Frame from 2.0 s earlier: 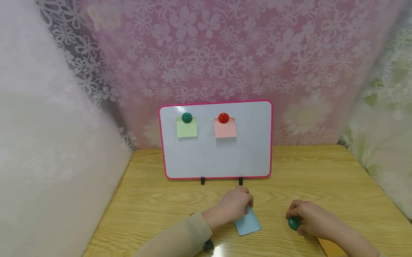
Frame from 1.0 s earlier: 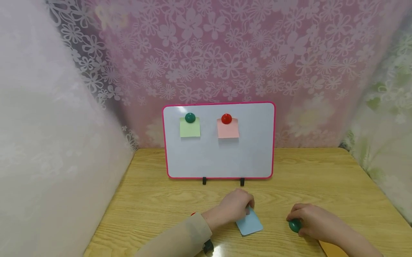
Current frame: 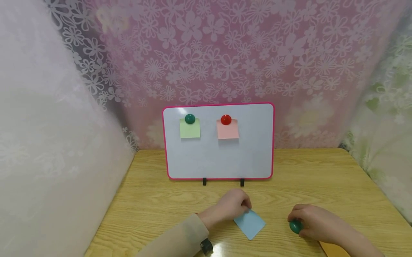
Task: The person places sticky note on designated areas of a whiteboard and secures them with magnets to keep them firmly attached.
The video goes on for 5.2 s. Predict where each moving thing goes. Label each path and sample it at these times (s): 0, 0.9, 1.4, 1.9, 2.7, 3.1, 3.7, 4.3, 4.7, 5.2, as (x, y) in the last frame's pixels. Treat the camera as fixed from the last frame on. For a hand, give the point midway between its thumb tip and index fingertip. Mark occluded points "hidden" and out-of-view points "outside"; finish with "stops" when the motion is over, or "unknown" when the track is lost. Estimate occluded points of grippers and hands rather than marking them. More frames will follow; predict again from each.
blue sticky note: (250, 224) (247, 217) (245, 213) (241, 209) (235, 203) (230, 199) (223, 196) (212, 191) (210, 190) (207, 187)
green round magnet: (296, 226) (292, 225) (286, 223) (282, 218) (273, 212) (267, 209) (260, 205) (253, 201) (252, 200) (250, 198)
left hand: (253, 208) (251, 202) (247, 200) (243, 196) (235, 190) (230, 186) (221, 183) (211, 181) (208, 179) (205, 177)
right hand: (297, 229) (293, 227) (285, 225) (282, 220) (273, 214) (268, 211) (262, 206) (256, 203) (254, 203) (252, 200)

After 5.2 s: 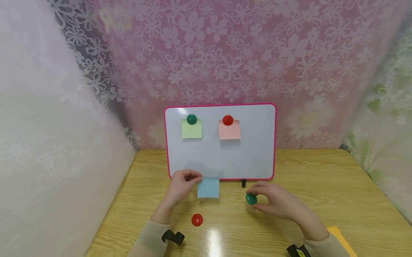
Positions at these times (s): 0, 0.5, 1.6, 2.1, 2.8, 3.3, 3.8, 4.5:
blue sticky note: (209, 188) (203, 185) (200, 187) (198, 178) (197, 173) (194, 173) (192, 170) (192, 169)
green round magnet: (252, 198) (240, 194) (223, 184) (217, 176) (207, 170) (200, 168) (199, 165) (195, 162)
left hand: (206, 178) (201, 176) (198, 177) (196, 170) (195, 165) (193, 163) (191, 161) (192, 159)
right hand: (254, 201) (243, 196) (226, 186) (219, 178) (209, 172) (203, 170) (202, 166) (198, 163)

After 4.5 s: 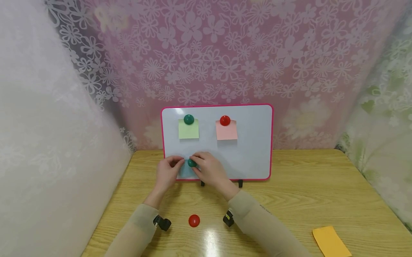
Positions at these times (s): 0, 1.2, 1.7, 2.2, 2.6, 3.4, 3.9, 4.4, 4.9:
left hand: (189, 159) (188, 159) (189, 159) (188, 160) (187, 160) (190, 169) (195, 176) (199, 185) (202, 192)
right hand: (195, 163) (194, 161) (194, 160) (195, 161) (197, 162) (206, 172) (215, 177) (225, 183) (237, 188)

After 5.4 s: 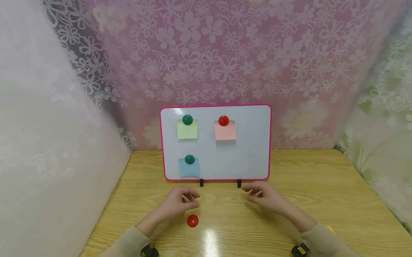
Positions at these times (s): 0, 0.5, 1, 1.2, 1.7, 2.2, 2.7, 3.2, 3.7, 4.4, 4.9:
orange sticky note: (330, 228) (330, 228) (330, 228) (330, 228) (330, 228) (340, 245) (339, 245) (339, 245) (339, 244) (341, 245) (342, 245)
left hand: (203, 200) (206, 210) (207, 217) (207, 219) (206, 221) (205, 221) (204, 221) (204, 223) stops
right hand: (248, 192) (266, 195) (295, 203) (303, 208) (319, 218) (325, 224) (327, 228) stops

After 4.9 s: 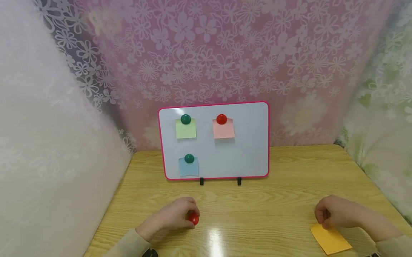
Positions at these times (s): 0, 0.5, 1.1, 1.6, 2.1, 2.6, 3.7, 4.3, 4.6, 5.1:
orange sticky note: (331, 238) (329, 238) (325, 228) (316, 224) (315, 224) (305, 221) (284, 215) (272, 209) (268, 206) (259, 204)
red round magnet: (194, 219) (194, 219) (194, 219) (195, 218) (194, 218) (195, 218) (197, 214) (198, 210) (198, 208) (199, 205)
right hand: (327, 224) (326, 222) (318, 213) (314, 210) (312, 208) (307, 208) (290, 202) (280, 196) (278, 196) (269, 193)

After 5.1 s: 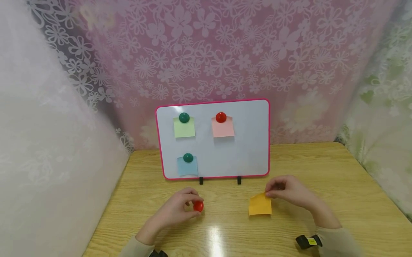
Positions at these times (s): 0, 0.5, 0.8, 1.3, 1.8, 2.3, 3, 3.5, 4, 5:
orange sticky note: (260, 204) (251, 199) (247, 196) (241, 192) (237, 189) (233, 187) (230, 178) (229, 173) (226, 169) (228, 166)
red round magnet: (198, 206) (201, 202) (203, 200) (206, 197) (209, 194) (214, 192) (219, 183) (221, 179) (220, 173) (223, 163)
left hand: (206, 208) (209, 204) (210, 201) (215, 199) (217, 196) (222, 193) (226, 185) (228, 180) (228, 173) (232, 163)
right hand: (270, 193) (261, 189) (257, 186) (250, 183) (246, 180) (241, 176) (238, 168) (238, 164) (236, 160) (237, 156)

